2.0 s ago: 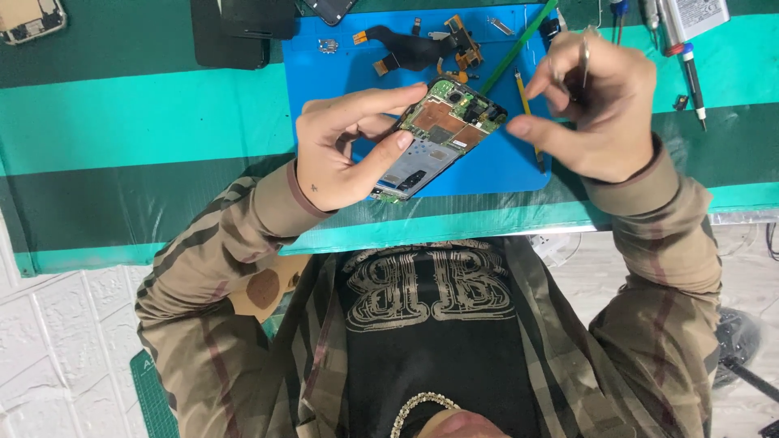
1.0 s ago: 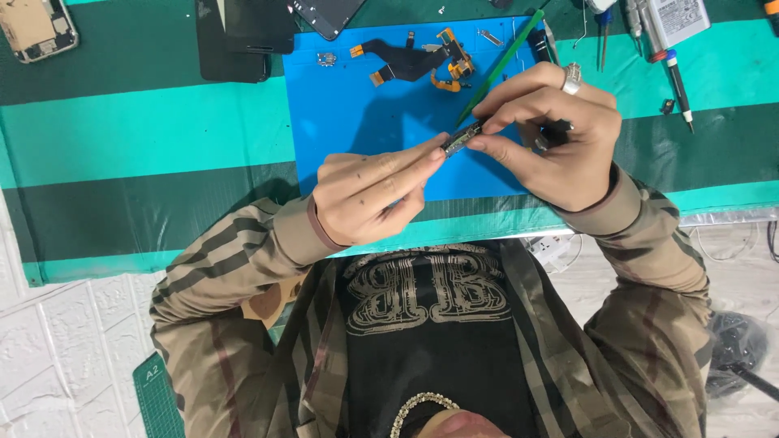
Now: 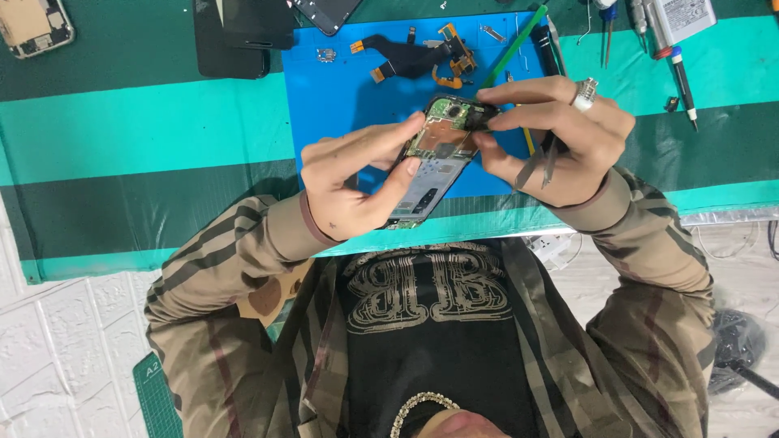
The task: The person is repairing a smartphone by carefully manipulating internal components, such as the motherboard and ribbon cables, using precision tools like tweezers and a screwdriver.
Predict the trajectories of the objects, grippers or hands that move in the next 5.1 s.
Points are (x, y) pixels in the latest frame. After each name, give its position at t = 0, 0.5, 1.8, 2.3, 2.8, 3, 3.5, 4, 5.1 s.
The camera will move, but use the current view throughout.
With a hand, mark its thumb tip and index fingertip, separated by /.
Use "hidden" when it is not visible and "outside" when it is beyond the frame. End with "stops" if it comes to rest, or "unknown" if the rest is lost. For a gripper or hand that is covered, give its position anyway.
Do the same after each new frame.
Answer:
opened smartphone with exposed motherboard: (436, 161) (437, 160) (427, 136) (429, 138) (428, 136) (424, 128) (440, 160) (436, 170) (438, 172)
metal tweezers: (539, 161) (537, 187) (491, 104) (486, 118) (465, 112) (462, 112) (515, 114) (498, 126) (526, 80)
small black phone module: (478, 118) (476, 119) (442, 84) (439, 83) (437, 81) (429, 72) (462, 107) hidden (469, 115)
left hand: (414, 156)/(411, 124) (409, 154)/(403, 115) (412, 137)/(393, 80) (418, 146)/(403, 98) (418, 142)/(388, 80) (411, 131)/(378, 72) (431, 159)/(419, 95) (434, 166)/(424, 101) (433, 163)/(422, 93)
right hand: (476, 138)/(493, 125) (483, 148)/(490, 143) (478, 121)/(496, 104) (477, 131)/(494, 121) (457, 125)/(471, 115) (454, 130)/(468, 112) (458, 124)/(475, 86) (457, 125)/(468, 102) (481, 121)/(482, 114)

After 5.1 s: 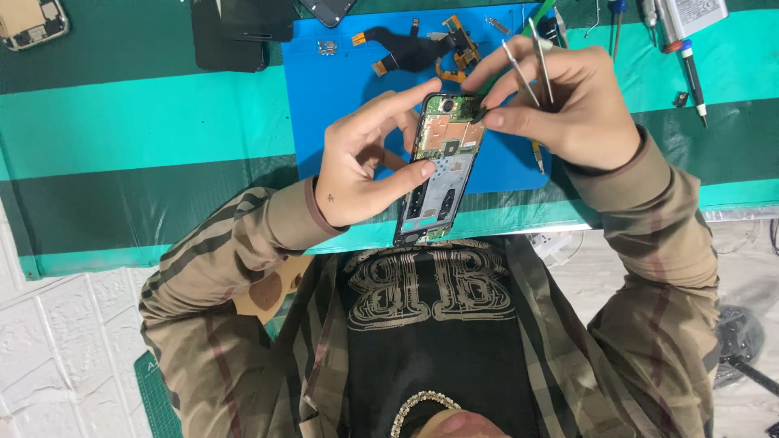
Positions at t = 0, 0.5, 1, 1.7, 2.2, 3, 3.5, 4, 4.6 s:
opened smartphone with exposed motherboard: (441, 168) (437, 165) (436, 163) (430, 158) (430, 158) (324, 45) (358, 62) (391, 93) (433, 128)
metal tweezers: (532, 73) (572, 48) (566, 47) (543, 156) (521, 189) (543, 9) (527, 9) (514, 22) (556, 93)
small black phone module: (472, 109) (505, 80) (509, 79) (503, 98) (494, 123) (499, 29) (491, 35) hidden hidden
left hand: (435, 159)/(425, 87) (429, 148)/(420, 76) (424, 147)/(414, 72) (421, 140)/(409, 65) (420, 141)/(408, 68) (282, 18)/outside (325, 43)/outside (364, 76)/(347, 18) (408, 128)/(404, 63)
right hand: (485, 116)/(486, 108) (515, 78)/(515, 68) (516, 78)/(513, 74) (505, 129)/(504, 107) (507, 134)/(493, 133) (500, 27)/(502, 17) (492, 31)/(495, 22) (489, 43)/(495, 33) (472, 98)/(490, 59)

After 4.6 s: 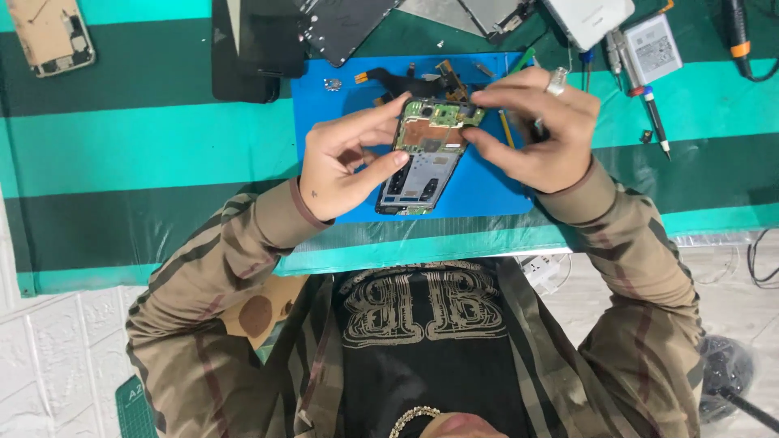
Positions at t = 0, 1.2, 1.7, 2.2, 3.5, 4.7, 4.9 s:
opened smartphone with exposed motherboard: (428, 156) (426, 170) (426, 171) (435, 165) (420, 167) (426, 161) (421, 166)
metal tweezers: (536, 128) (490, 187) (496, 195) (541, 214) (498, 158) (490, 179) (504, 169)
left hand: (406, 156)/(403, 99) (409, 178)/(411, 121) (406, 175)/(410, 126) (390, 175)/(406, 191) (400, 167)/(413, 157) stops
right hand: (463, 131)/(478, 98) (467, 140)/(468, 128) (467, 143)/(471, 138) (487, 164)/(482, 157) (468, 123)/(457, 121) (468, 133)/(463, 132) (468, 126)/(462, 131)

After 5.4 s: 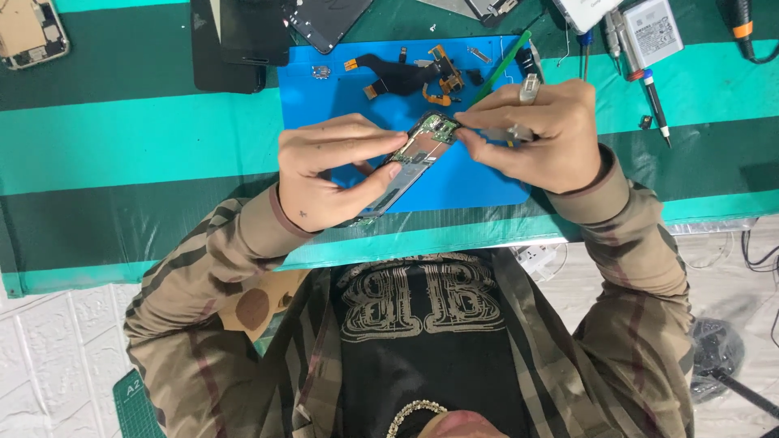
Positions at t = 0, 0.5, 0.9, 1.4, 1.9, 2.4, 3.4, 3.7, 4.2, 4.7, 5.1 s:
metal tweezers: (505, 136) (482, 160) (493, 150) (512, 146) (496, 166) (504, 155) (521, 107) (531, 101) (531, 108) (522, 93) (514, 125)
left hand: (403, 159)/(403, 140) (394, 157)/(408, 143) (393, 157)/(405, 138) (390, 150)/(386, 121) (406, 177)/(403, 157) (406, 170)/(404, 152) (394, 154)/(399, 127) (388, 145)/(388, 118) (388, 149)/(392, 124) (391, 149)/(393, 125) (390, 142)/(393, 115)
right hand: (457, 136)/(464, 122) (453, 135)/(456, 124) (459, 118)/(456, 125) (458, 128)/(468, 116) (461, 130)/(463, 122) (470, 118)/(472, 127) (474, 128)/(481, 138) (464, 134)/(474, 129) (465, 126)/(476, 130) (473, 126)/(480, 135) (464, 114)/(474, 114)

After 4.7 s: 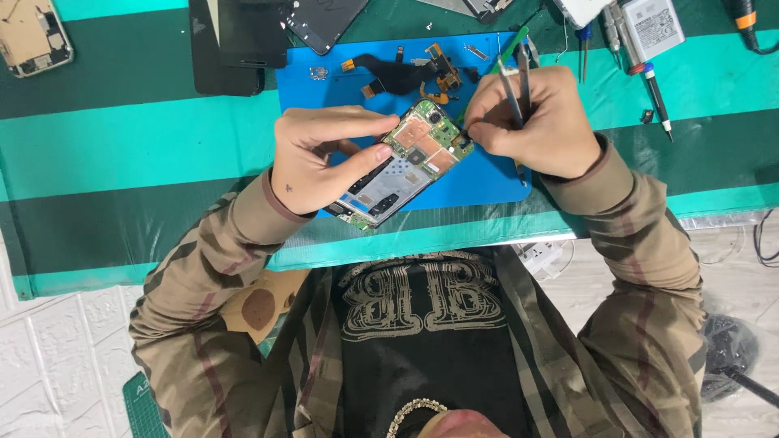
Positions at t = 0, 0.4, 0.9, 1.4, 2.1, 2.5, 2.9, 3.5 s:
opened smartphone with exposed motherboard: (403, 165) (398, 158) (408, 149) (410, 153) (402, 163) stops
metal tweezers: (517, 89) (510, 122) (524, 109) (530, 125) (522, 77) (531, 74) (530, 59) (540, 60)
tiny dark phone component: hidden hidden hidden hidden (469, 123) (482, 119) (499, 99) (504, 111)
left hand: (386, 148)/(388, 124) (386, 141)/(388, 114) (390, 143)/(387, 126) (389, 151)/(394, 148) (377, 141)/(386, 114) stops
right hand: (469, 123)/(476, 132) (460, 111)/(470, 111) (453, 123)/(467, 108) (464, 121)/(470, 119) (473, 111)/(471, 122) (485, 105)/(474, 112) (495, 91)/(484, 111) (499, 100)/(521, 106)

